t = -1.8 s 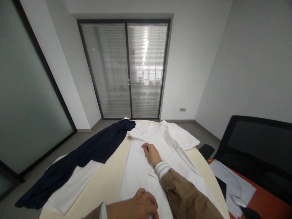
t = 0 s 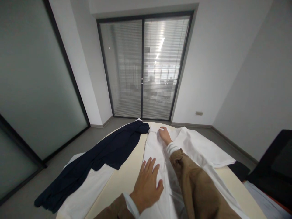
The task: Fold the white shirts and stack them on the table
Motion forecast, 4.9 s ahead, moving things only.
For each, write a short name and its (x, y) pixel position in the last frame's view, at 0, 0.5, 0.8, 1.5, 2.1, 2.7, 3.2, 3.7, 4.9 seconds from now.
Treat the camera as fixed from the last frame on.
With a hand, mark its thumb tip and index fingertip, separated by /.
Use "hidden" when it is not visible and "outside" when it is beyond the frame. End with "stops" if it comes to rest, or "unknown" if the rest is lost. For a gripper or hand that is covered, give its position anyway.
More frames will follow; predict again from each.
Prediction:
white shirt: (164, 170) (163, 165) (162, 163) (167, 166) (156, 157) (157, 159) (162, 168) (167, 172) (182, 190)
left hand: (162, 181)/(161, 166) (161, 180)/(161, 166) (161, 180)/(160, 165) (162, 183)/(165, 165) (162, 185)/(163, 168) (162, 185)/(163, 167) (163, 183)/(159, 164) (163, 181)/(157, 163) (171, 183)/(165, 164)
right hand: (158, 130)/(158, 126) (151, 128)/(152, 129) (155, 123)/(155, 124) (159, 134)/(159, 129) (148, 128)/(149, 127) (149, 129)/(147, 126) (146, 139)/(146, 133) (151, 142)/(151, 135) (193, 149)/(189, 146)

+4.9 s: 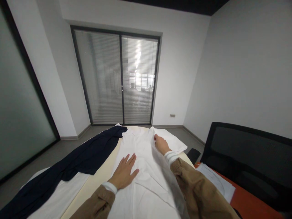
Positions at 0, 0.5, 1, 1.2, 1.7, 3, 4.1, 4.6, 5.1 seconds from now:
white shirt: (148, 173) (145, 172) (142, 173) (142, 174) (140, 176) (138, 171) (133, 180) stops
right hand: (157, 141)/(155, 140) (148, 149)/(145, 146) (145, 163)/(138, 146) (145, 164)/(147, 157) (140, 159)/(141, 160) (144, 159)/(140, 157) (138, 159)/(137, 158) stops

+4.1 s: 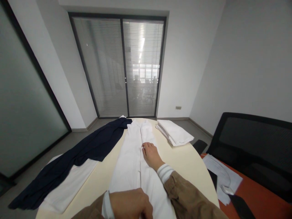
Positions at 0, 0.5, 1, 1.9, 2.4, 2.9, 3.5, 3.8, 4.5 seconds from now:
white shirt: (138, 167) (137, 167) (138, 167) (140, 165) (139, 165) (140, 170) (151, 165) (149, 161) (148, 157)
right hand: (144, 149)/(142, 147) (143, 147)/(142, 146) (143, 147)/(143, 146) (146, 140)/(144, 140) (143, 146)/(143, 139) (146, 159)/(144, 148) (152, 141)/(150, 138) (150, 137)/(149, 132) (143, 136)/(142, 131)

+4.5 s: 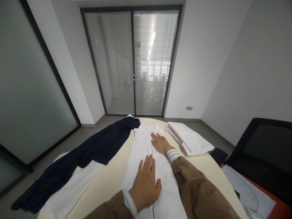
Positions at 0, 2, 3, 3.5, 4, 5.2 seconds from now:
white shirt: (158, 167) (160, 171) (151, 169) (149, 175) (150, 175) (153, 177)
left hand: (159, 181)/(156, 160) (157, 172)/(151, 156) (165, 206)/outside (132, 146)/(131, 143) (134, 150)/(132, 153) (134, 139)/(132, 140)
right hand: (152, 141)/(151, 135) (151, 147)/(151, 141) (153, 149)/(152, 141) (158, 146)/(156, 141) unknown

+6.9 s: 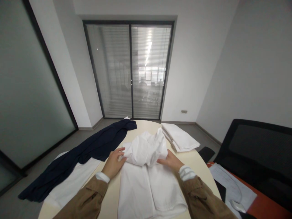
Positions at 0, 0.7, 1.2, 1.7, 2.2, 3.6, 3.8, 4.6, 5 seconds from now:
white shirt: (147, 172) (147, 174) (148, 174) (148, 173) (146, 159) (146, 164) (146, 164) (148, 171) (148, 173)
left hand: (126, 157)/(127, 157) (131, 162)/(133, 156) (129, 159)/(132, 161) (130, 169)/(136, 162) (131, 158)/(135, 149) (127, 159)/(123, 160) (127, 161)/(126, 155) (134, 165)/(134, 163) (133, 164)/(132, 164)
right hand: (156, 160)/(154, 151) (158, 164)/(153, 153) (158, 165)/(152, 154) (161, 164)/(154, 159) (158, 155)/(153, 150) (161, 154)/(161, 149) (160, 156)/(158, 151) (161, 158)/(160, 153) (160, 155)/(158, 149)

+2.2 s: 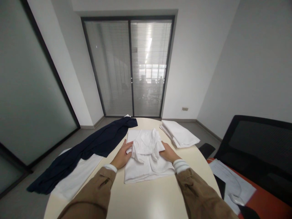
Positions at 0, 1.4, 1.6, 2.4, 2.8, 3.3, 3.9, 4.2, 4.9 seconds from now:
white shirt: (146, 155) (146, 160) (146, 159) (148, 166) (148, 168) (148, 170) (149, 174) (149, 178) (148, 178)
left hand: (132, 153)/(136, 145) (128, 154)/(124, 156) (128, 156)/(127, 151) (134, 160)/(134, 158) (133, 159)/(133, 159) (131, 151)/(129, 154) (130, 148)/(130, 144) (127, 146)/(127, 141) (127, 143)/(127, 141)
right hand: (158, 151)/(153, 146) (160, 149)/(161, 145) (159, 151)/(158, 147) (160, 154)/(160, 148) (160, 150)/(158, 145) (162, 149)/(161, 140) (161, 149)/(160, 143) (165, 143)/(161, 141) (161, 145)/(159, 142)

